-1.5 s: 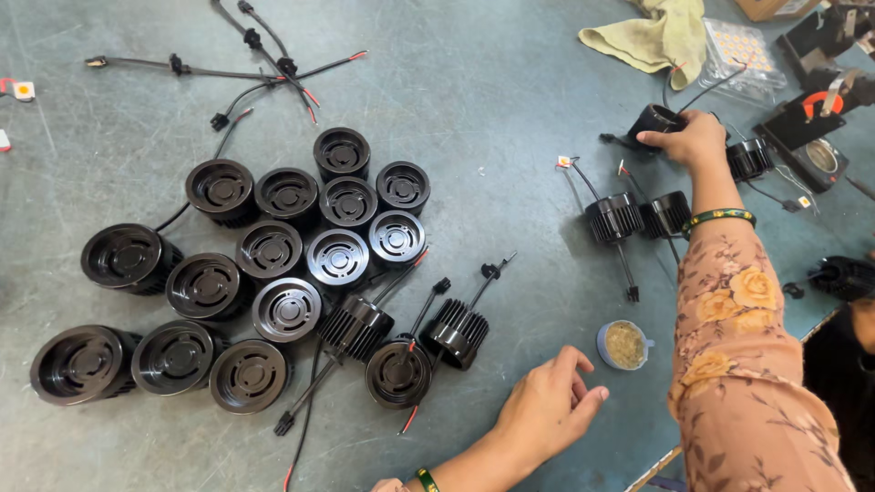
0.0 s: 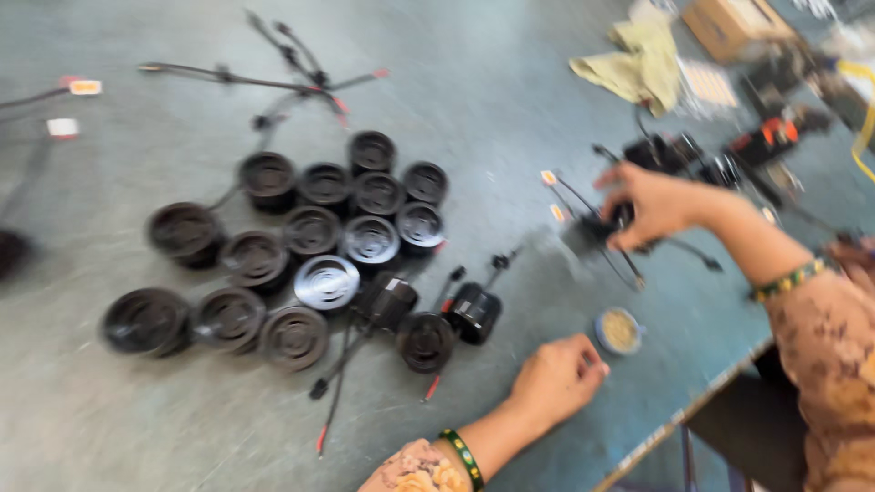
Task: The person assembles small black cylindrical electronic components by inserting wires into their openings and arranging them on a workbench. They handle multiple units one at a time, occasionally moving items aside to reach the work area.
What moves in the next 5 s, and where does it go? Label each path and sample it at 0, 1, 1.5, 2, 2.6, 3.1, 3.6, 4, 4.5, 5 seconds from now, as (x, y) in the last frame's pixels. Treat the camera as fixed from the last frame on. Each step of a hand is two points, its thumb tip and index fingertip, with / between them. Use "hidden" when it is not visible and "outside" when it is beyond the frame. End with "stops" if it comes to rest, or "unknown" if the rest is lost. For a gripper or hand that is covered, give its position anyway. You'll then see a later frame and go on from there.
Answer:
pair of black finned housings with LED chips: (612, 225) (641, 273) (158, 417) outside outside outside outside outside stops
black finned housing with wire: (427, 342) (427, 342) (427, 342) (427, 342) (427, 342) (427, 342) (427, 342) (427, 342) (419, 324) (421, 321)
left hand: (604, 368)/(590, 365) (653, 400)/(514, 241) (194, 418)/(115, 348) outside outside outside outside (406, 300)/(396, 275) (409, 262)/(418, 248) (406, 273)/(412, 264)
right hand: (614, 252)/(605, 222) (671, 290)/(631, 228) (192, 389)/(184, 321) (290, 463)/(281, 361) (424, 421)/(417, 388) (403, 474)/(398, 457) (377, 479)/(373, 464) (384, 464)/(382, 449) (382, 459)/(379, 447) (457, 349)/(440, 339)

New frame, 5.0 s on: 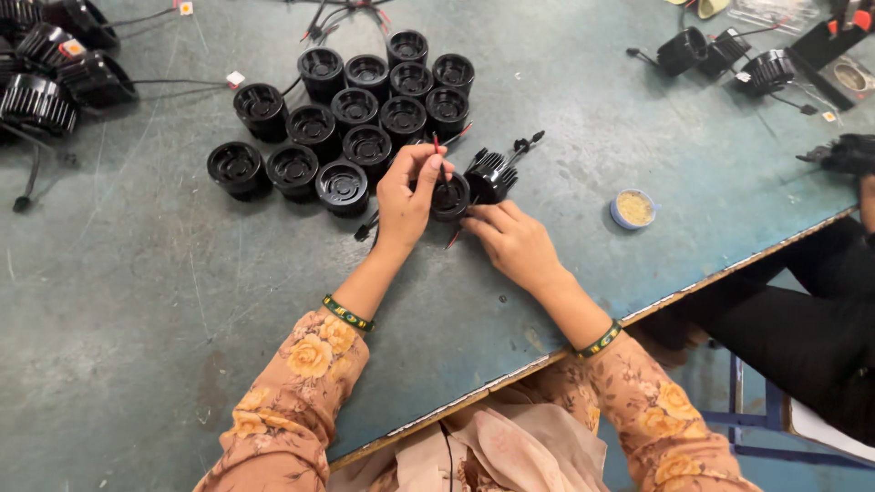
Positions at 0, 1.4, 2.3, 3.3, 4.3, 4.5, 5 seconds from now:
black finned housing with wire: (489, 176) (513, 270) (558, 293) (562, 291) (646, 273) stops
left hand: (436, 158)/(442, 153) (521, 305)/(532, 244) (602, 273)/(591, 226) (613, 230)/(615, 231) (593, 277)/(596, 272) stops
right hand: (483, 235)/(467, 222) (520, 272)/(522, 267) (620, 238)/(618, 226) (632, 235)/(626, 233) (646, 210)/(653, 208) (647, 214)/(654, 213) (640, 217)/(648, 215)

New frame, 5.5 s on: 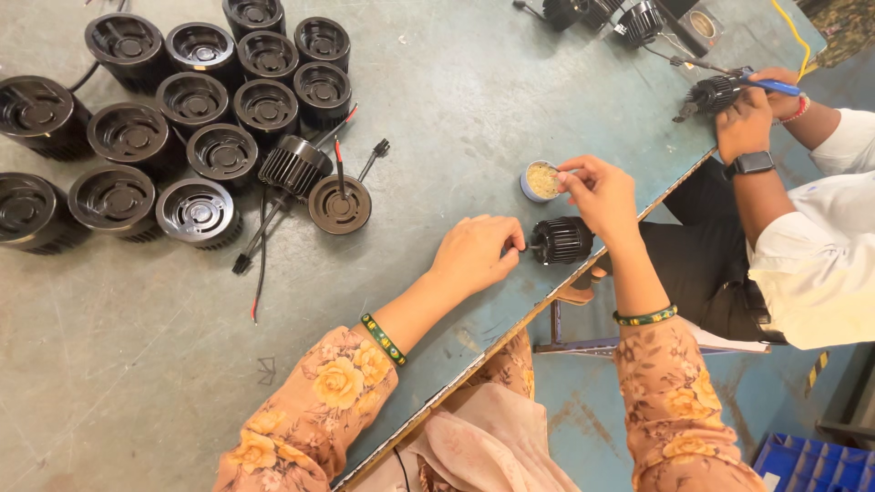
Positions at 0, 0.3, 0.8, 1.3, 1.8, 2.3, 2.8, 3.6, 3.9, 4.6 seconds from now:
black finned housing with wire: (562, 241) (563, 241) (562, 241) (563, 241) (565, 238) (562, 239) (563, 239) (556, 244) (575, 161) (560, 42)
left hand: (513, 252)/(513, 247) (513, 252)/(514, 245) (513, 252)/(513, 246) (514, 251)/(513, 245) (515, 251)/(514, 245) (514, 250)/(515, 244) (514, 250)/(515, 243) (503, 249)/(504, 244) (490, 212)/(494, 209) (522, 234)/(509, 227)
right hand: (562, 176)/(560, 169) (579, 167)/(576, 160) (587, 168)/(584, 165) (580, 165)/(585, 156) (559, 171)/(564, 155) (559, 171)/(563, 157) (569, 165)/(576, 150) (575, 256)/(607, 213) (603, 160)/(630, 121) (570, 20)/(590, 27)

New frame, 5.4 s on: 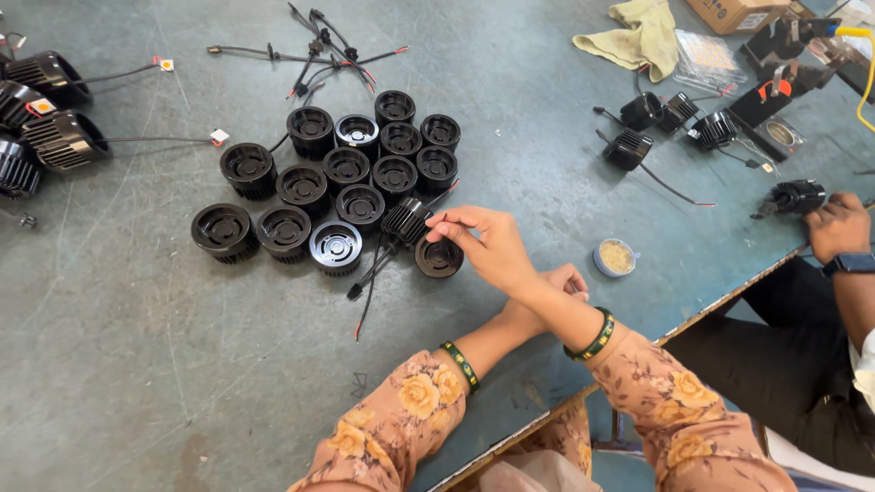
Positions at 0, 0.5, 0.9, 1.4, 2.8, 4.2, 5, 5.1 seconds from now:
black finned housing with wire: (439, 256) (527, 299) (622, 335) (606, 321) (636, 332) (628, 316) (632, 329) (632, 329)
left hand: (588, 299)/(579, 288) (602, 362)/(602, 332) (610, 331)/(608, 338) (591, 273)/(593, 268) (640, 365)/(609, 316) (643, 346)/(603, 308) (641, 359)/(607, 312) (639, 361)/(607, 310)
right hand: (446, 226)/(435, 217) (546, 255)/(543, 253) (618, 288)/(616, 285) (604, 280)/(599, 277) (632, 268)/(635, 269) (668, 260)/(662, 254) (638, 271)/(639, 268) (634, 277)/(636, 270)

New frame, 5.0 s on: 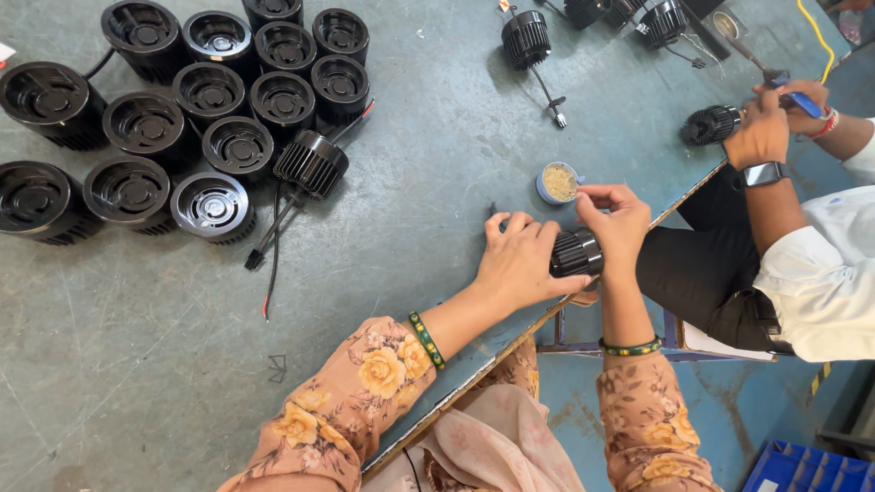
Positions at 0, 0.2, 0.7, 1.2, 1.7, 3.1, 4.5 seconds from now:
black finned housing with wire: (576, 254) (576, 255) (575, 246) (576, 247) (583, 230) (590, 52) (590, 52)
black finned housing with wire: (310, 164) (310, 164) (310, 164) (310, 164) (310, 164) (310, 164) (557, 259)
left hand: (584, 284)/(551, 239) (582, 286)/(551, 237) (586, 280)/(544, 237) (588, 281)/(545, 236) (587, 265)/(577, 199) (516, 163)/(502, 146) (557, 286)/(544, 211)
right hand: (582, 192)/(583, 188) (577, 199)/(579, 191) (568, 195)/(568, 185) (569, 194)/(568, 183) (616, 239)/(606, 187) (609, 134)/(634, 102) (566, 191)/(571, 185)

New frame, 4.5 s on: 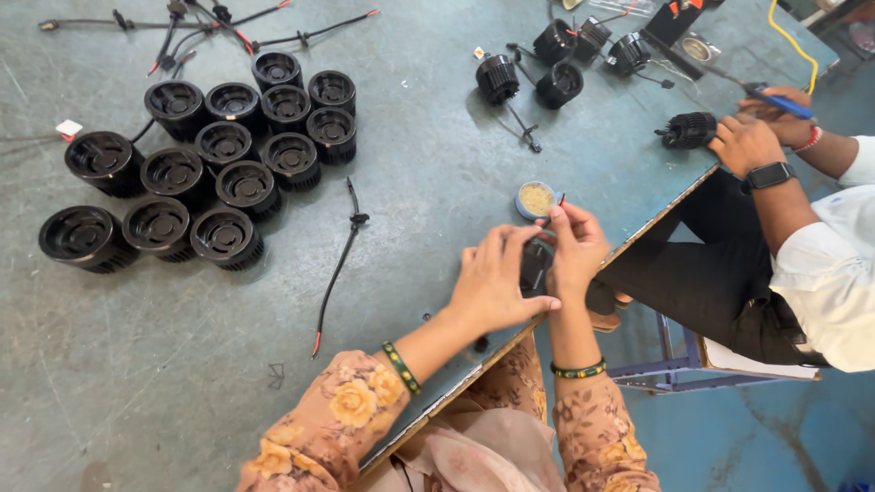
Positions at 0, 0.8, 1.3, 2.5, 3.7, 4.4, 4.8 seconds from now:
black finned housing with wire: (536, 268) (541, 268) (553, 260) stops
left hand: (549, 300)/(529, 228) (560, 299)/(546, 239) (572, 290)/(562, 234) (577, 297)/(565, 239) stops
right hand: (554, 210)/(559, 204) (566, 199)/(568, 197) (566, 201)/(569, 203) stops

